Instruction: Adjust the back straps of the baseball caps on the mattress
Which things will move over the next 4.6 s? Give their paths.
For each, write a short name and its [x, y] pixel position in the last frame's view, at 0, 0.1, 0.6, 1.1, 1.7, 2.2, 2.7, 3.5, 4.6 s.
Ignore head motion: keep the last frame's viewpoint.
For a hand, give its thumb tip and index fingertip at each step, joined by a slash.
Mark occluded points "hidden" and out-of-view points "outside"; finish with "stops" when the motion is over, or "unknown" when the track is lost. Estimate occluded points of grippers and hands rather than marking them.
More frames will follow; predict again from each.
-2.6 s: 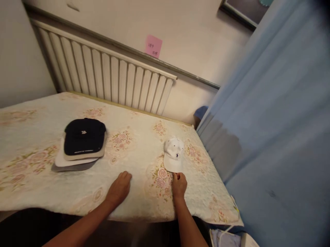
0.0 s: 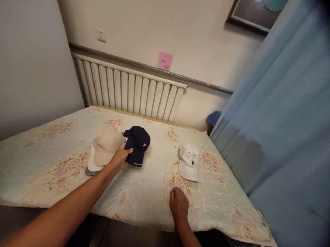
dark navy baseball cap: [137, 143] [143, 147] [145, 174] [144, 175] [144, 176] [144, 176] [145, 176] [145, 176] [151, 180]
left hand: [135, 149]/[133, 143] [137, 154]/[137, 147] [135, 182]/[138, 175] [134, 171]/[138, 167] [136, 169]/[139, 166] [135, 169]/[139, 166] [136, 169]/[139, 166] [136, 169]/[140, 166] [133, 166]/[138, 163]
right hand: [174, 190]/[173, 195] [174, 191]/[173, 195] [174, 190]/[174, 194] [174, 190]/[173, 194] [173, 190]/[173, 193] [173, 190]/[172, 193] [172, 190]/[172, 192] [171, 191]/[171, 195] [167, 202]/[169, 200]

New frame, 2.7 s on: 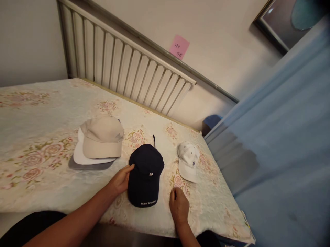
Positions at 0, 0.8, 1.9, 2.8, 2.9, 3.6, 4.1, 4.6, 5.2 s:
dark navy baseball cap: [146, 174] [147, 174] [153, 179] [160, 184] [161, 184] [161, 182] [162, 182] [161, 183] [157, 185]
left hand: [137, 166]/[140, 162] [138, 166]/[141, 162] [134, 161]/[140, 159] [139, 168]/[139, 168] [139, 170]/[141, 168] [136, 165]/[140, 164] [137, 166]/[141, 162] [139, 169]/[139, 169] [140, 170]/[140, 169]
right hand: [174, 190]/[173, 193] [174, 193]/[172, 196] [171, 205]/[172, 202] [184, 201]/[181, 196] [185, 202]/[183, 197] [184, 201]/[185, 201] [185, 202]/[184, 201] [188, 197]/[190, 197] [148, 154]/[147, 154]

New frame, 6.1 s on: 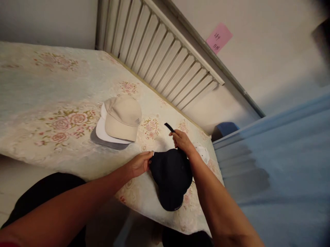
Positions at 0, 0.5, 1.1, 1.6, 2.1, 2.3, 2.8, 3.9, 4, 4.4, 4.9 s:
dark navy baseball cap: [171, 176] [164, 160] [162, 173] [160, 174] [159, 175] [158, 176] [159, 176] [156, 172] stops
left hand: [155, 153]/[156, 156] [154, 145]/[153, 147] [158, 158]/[155, 159] [158, 164]/[157, 160] [159, 167]/[157, 161] [158, 166]/[158, 163] [157, 167]/[158, 164] [153, 152]/[155, 149] stops
right hand: [173, 134]/[169, 136] [197, 133]/[193, 123] [183, 153]/[171, 156] [175, 156]/[172, 161] [163, 159]/[163, 163] [162, 160]/[163, 162] [162, 160]/[163, 163] [163, 155]/[163, 159] [162, 155]/[163, 159] [161, 156]/[162, 161] [160, 157]/[161, 161]

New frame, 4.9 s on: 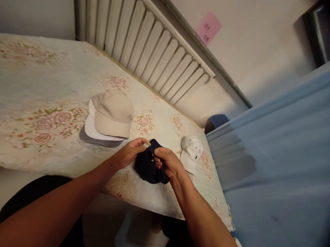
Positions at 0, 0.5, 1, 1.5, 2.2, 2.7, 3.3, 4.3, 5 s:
left hand: [148, 147]/[149, 146] [148, 148]/[150, 146] [149, 149]/[150, 147] [149, 151]/[150, 148] [149, 152]/[150, 148] [149, 151]/[149, 147] [148, 155]/[150, 151] [149, 154]/[146, 157] [149, 156]/[145, 159]
right hand: [154, 151]/[155, 156] [154, 151]/[155, 154] [154, 151]/[156, 155] [152, 150]/[154, 154] [152, 153]/[154, 157] [153, 152]/[153, 155] [160, 173]/[158, 166] [170, 160]/[167, 159] [151, 161]/[149, 158]

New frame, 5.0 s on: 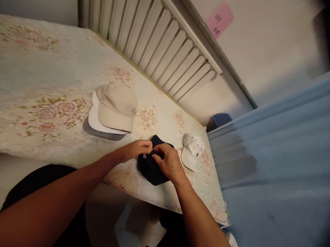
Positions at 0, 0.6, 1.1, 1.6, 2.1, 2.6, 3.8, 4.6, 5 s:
dark navy baseball cap: [154, 164] [154, 164] [154, 164] [156, 165] [156, 166] [156, 166] [163, 148] [156, 135] [156, 134]
left hand: [153, 151]/[149, 154] [149, 155]/[146, 158] [150, 155]/[146, 155] [150, 154]/[148, 152] [149, 155]/[150, 153] [147, 157]/[152, 152] [148, 139]/[145, 139] [151, 144]/[148, 145] [149, 142]/[146, 145]
right hand: [154, 156]/[153, 152] [160, 158]/[159, 155] [161, 159]/[158, 153] [157, 156]/[155, 153] [157, 157]/[157, 153] [157, 158]/[153, 152] [176, 131]/[179, 130] [159, 147]/[161, 140] [154, 148]/[157, 142]

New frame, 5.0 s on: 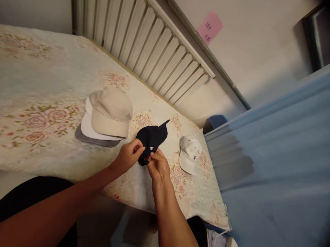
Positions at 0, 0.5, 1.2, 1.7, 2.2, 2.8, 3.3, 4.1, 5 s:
dark navy baseball cap: [152, 139] [149, 136] [145, 138] [171, 152] [154, 157] stops
left hand: [145, 148]/[141, 151] [148, 154]/[141, 152] [140, 152]/[139, 152] [146, 162]/[148, 159] [143, 159]/[147, 156] [146, 159]/[146, 157] [149, 160]/[147, 158] [150, 163]/[147, 159] [147, 154]/[144, 152]
right hand: [150, 154]/[153, 147] [150, 144]/[150, 147] [147, 133]/[151, 135] [168, 161]/[172, 164] [166, 157]/[168, 159] [155, 153]/[157, 151] [153, 156]/[153, 149] [151, 156]/[153, 154] [150, 157]/[152, 154]

